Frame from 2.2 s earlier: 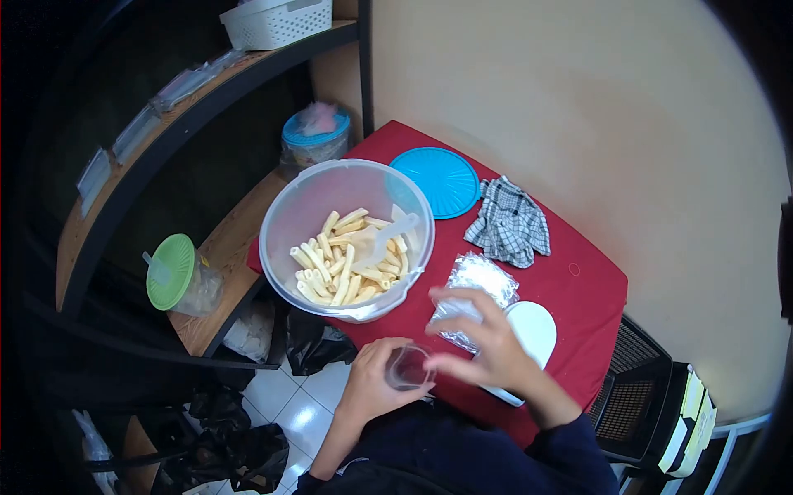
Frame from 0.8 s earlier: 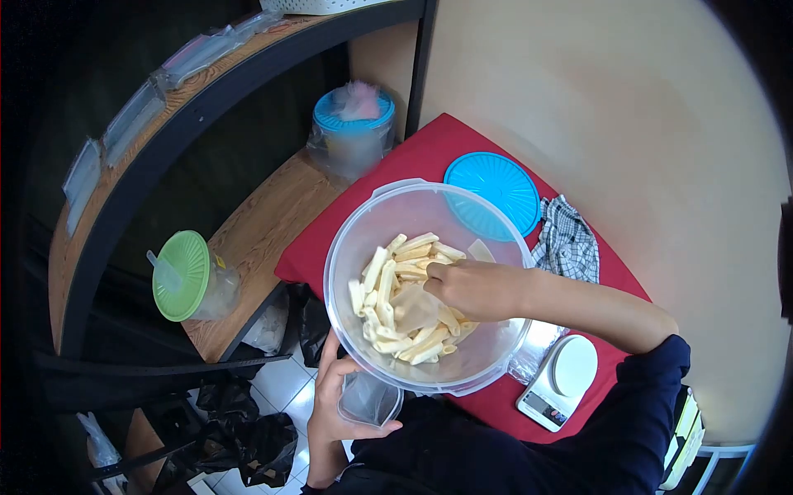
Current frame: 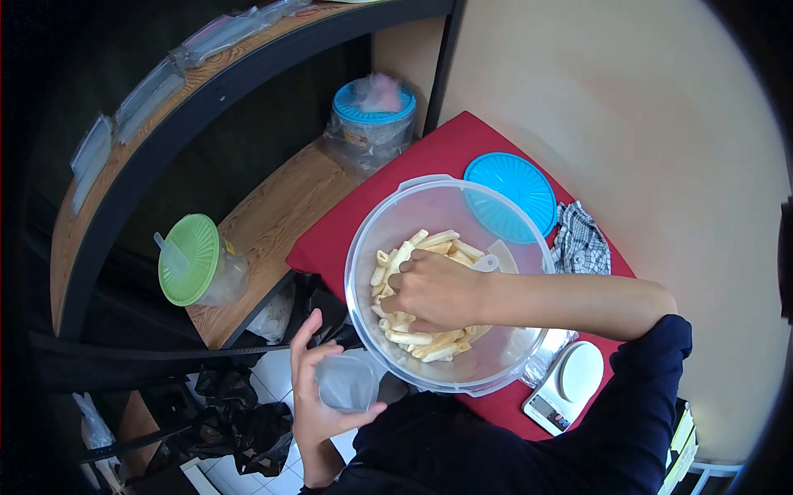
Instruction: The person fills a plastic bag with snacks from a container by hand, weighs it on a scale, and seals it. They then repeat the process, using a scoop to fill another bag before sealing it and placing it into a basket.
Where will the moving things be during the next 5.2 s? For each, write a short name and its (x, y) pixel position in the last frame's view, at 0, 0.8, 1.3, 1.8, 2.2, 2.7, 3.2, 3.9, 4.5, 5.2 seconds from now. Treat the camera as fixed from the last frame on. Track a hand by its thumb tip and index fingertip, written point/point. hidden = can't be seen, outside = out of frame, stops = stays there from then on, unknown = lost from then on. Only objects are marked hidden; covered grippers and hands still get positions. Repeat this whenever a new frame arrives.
clear zip bag: (348, 382) (355, 298) (390, 269) (344, 286) (348, 284) (323, 280) (306, 289) (335, 279) (303, 292) (297, 290)
left hand: (386, 403)/(337, 348) (393, 343)/(344, 227) (445, 305)/(381, 190) (402, 324)/(338, 215) (394, 323)/(335, 222) (381, 322)/(319, 220) (356, 323)/(295, 227) (389, 309)/(326, 209) (356, 319)/(289, 227) (355, 322)/(281, 212)
right hand: (419, 318)/(398, 301) (494, 237)/(485, 219) (456, 277)/(447, 245) (427, 232)/(430, 210) (459, 252)/(452, 237) (435, 256)/(409, 225) (394, 315)/(396, 301) (363, 265)/(344, 232) (411, 255)/(409, 252) (396, 274)/(363, 264)

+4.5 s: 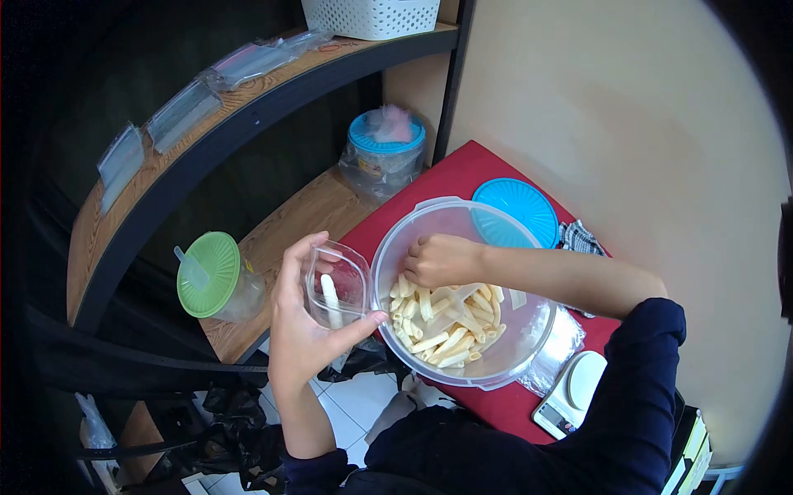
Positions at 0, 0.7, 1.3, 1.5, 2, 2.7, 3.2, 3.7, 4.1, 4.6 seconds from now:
clear zip bag: (336, 291) (333, 285) (319, 307) (315, 312) (327, 301) (333, 305) (390, 286) (334, 306) (351, 333) (353, 330)
translucent plastic scoop: (446, 306) (446, 306) (446, 306) (446, 306) (446, 306) (438, 299) (431, 245) (473, 238) (449, 274) (449, 283)
left hand: (381, 316)/(325, 236) (383, 313)/(321, 221) (312, 335)/(296, 223) (273, 321)/(302, 218) (371, 342)/(329, 215) (376, 341)/(324, 243) (428, 310)/(386, 222) (374, 343)/(331, 249) (384, 376)/(359, 279) (385, 375)/(361, 276)
right hand: (426, 271)/(423, 268) (420, 268)/(395, 257) (423, 300)/(422, 297) (429, 299)/(424, 291) (385, 234)/(366, 188) (475, 269)/(473, 267) (511, 227)/(489, 199) (508, 240)/(509, 234) (480, 263)/(478, 257) (479, 285)/(476, 277)

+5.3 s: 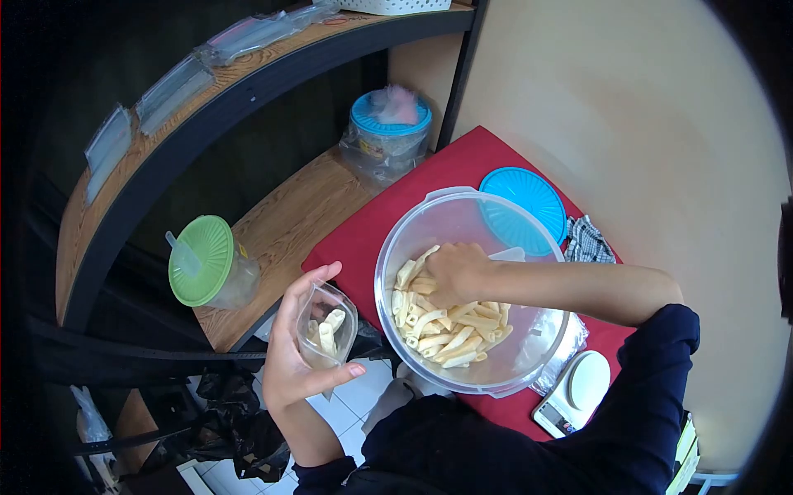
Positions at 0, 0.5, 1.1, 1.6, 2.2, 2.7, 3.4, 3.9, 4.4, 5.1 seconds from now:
clear zip bag: (326, 328) (343, 316) (369, 313) (371, 313) (378, 310) (467, 369) (600, 382) (590, 376) (593, 375) (600, 382)
handful of tube snacks: hidden (452, 250) (392, 306) (389, 326) (390, 343) hidden hidden hidden hidden hidden
left hand: (364, 375)/(323, 269) (392, 369)/(345, 249) (414, 365)/(363, 249) (426, 371)/(364, 243) (429, 344)/(350, 236) (527, 443)/(385, 329) (586, 450)/(587, 372) (571, 422)/(580, 370) (569, 418)/(571, 367) (593, 423)/(614, 361)
right hand: (439, 301)/(441, 277) (479, 263)/(470, 239) (440, 299)/(405, 275) (425, 324)/(387, 288) (410, 335)/(405, 317) (546, 367)/(515, 359) (630, 376)/(626, 369) (632, 369)/(618, 366) (651, 375)/(636, 368) (631, 396)/(630, 394)

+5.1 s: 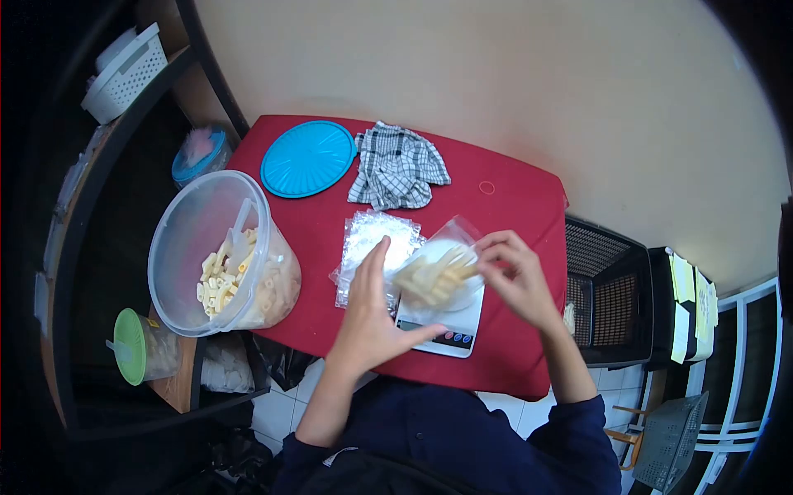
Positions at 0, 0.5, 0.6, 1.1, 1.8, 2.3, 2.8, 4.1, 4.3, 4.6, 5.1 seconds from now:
clear zip bag: (437, 271) (345, 267) (346, 259) (398, 238) (463, 284) (476, 288) (496, 286) (527, 283) (527, 280) (515, 275) (520, 292)
left hand: (433, 324)/(387, 240) (381, 293)/(304, 213) (379, 279)/(296, 210) (417, 268)/(343, 196) (481, 264)/(470, 218) (501, 269)/(476, 210) (519, 264)/(496, 208) (545, 269)/(528, 226) (519, 258)/(517, 256) (520, 267)/(517, 263) (539, 284)/(540, 276)
right hand: (480, 268)/(480, 266) (393, 187)/(393, 182) (398, 185)/(395, 182) (415, 236)/(414, 216) (498, 266)/(499, 258) (508, 269)/(511, 263) (531, 264)/(532, 261) (582, 268)/(571, 266) (583, 270)/(573, 268) (551, 279)/(564, 266) (550, 286)/(556, 288)

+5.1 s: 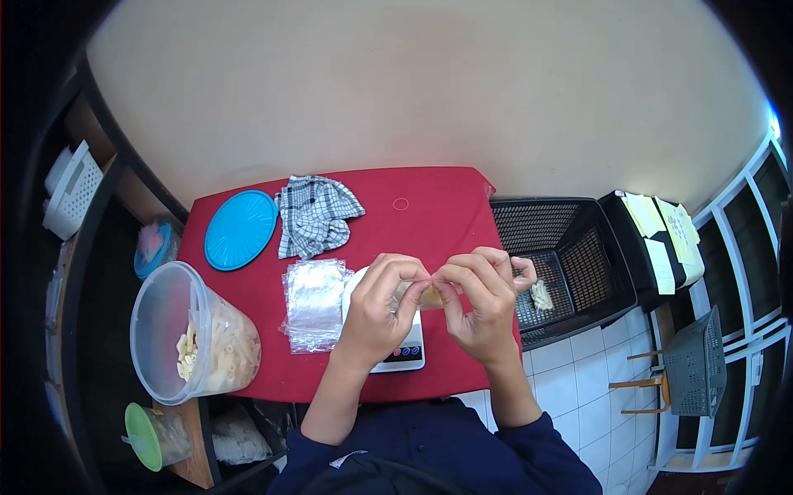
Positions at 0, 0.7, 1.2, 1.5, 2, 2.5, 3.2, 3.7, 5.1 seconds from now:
clear zip bag: (425, 295) (563, 278) hidden hidden hidden hidden hidden hidden hidden
clear zip bag: hidden hidden hidden (285, 311) (284, 310) (236, 306) (272, 359) (243, 397) (123, 397)
translucent plastic scoop: (196, 317) (196, 317) (196, 317) (196, 317) (196, 317) (196, 317) (196, 317) (196, 317) (192, 334)
large clear snack tub: (195, 334) (195, 334) (195, 334) (195, 334) (195, 334) (195, 334) (195, 334) (195, 334) (173, 327)
left hand: (425, 282)/(421, 275) (443, 321)/(420, 256) outside/(279, 458) (295, 363)/(294, 347) (277, 322)/(275, 319) (283, 324)/(275, 320) (330, 368)/(272, 312) (298, 397)/(241, 367) (159, 430)/(126, 374)
right hand: (438, 280)/(441, 281) (594, 267)/(593, 265) (534, 214)/(539, 202) (311, 241)/(298, 234) (302, 245)/(286, 237) (278, 314)/(280, 306) (295, 347)/(298, 337) (261, 413)/(255, 405) (187, 324)/(192, 313)

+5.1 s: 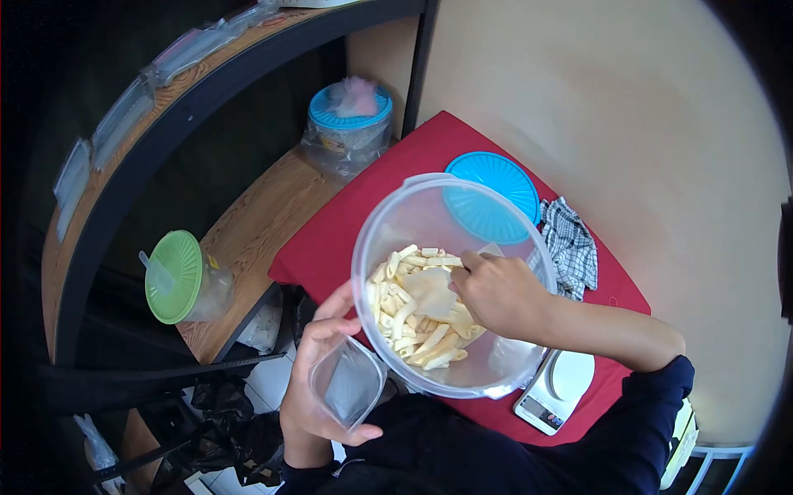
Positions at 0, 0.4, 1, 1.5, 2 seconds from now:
clear zip bag: (347, 382) (394, 390) (351, 381) (384, 292) (419, 265)
translucent plastic scoop: (431, 290) (450, 302) (426, 281) (474, 215) (491, 228)
large clear snack tub: (451, 287) (475, 285) (445, 292) (447, 302) (447, 302)
left hand: (382, 444)/(356, 326) (425, 436)/(402, 337) (391, 426)/(345, 322) (410, 333)/(359, 217) (466, 309)/(464, 193)
right hand: (459, 290)/(469, 281) (456, 310)/(467, 303) (475, 280)/(473, 279) (553, 211)/(543, 220) (571, 216)/(561, 213)

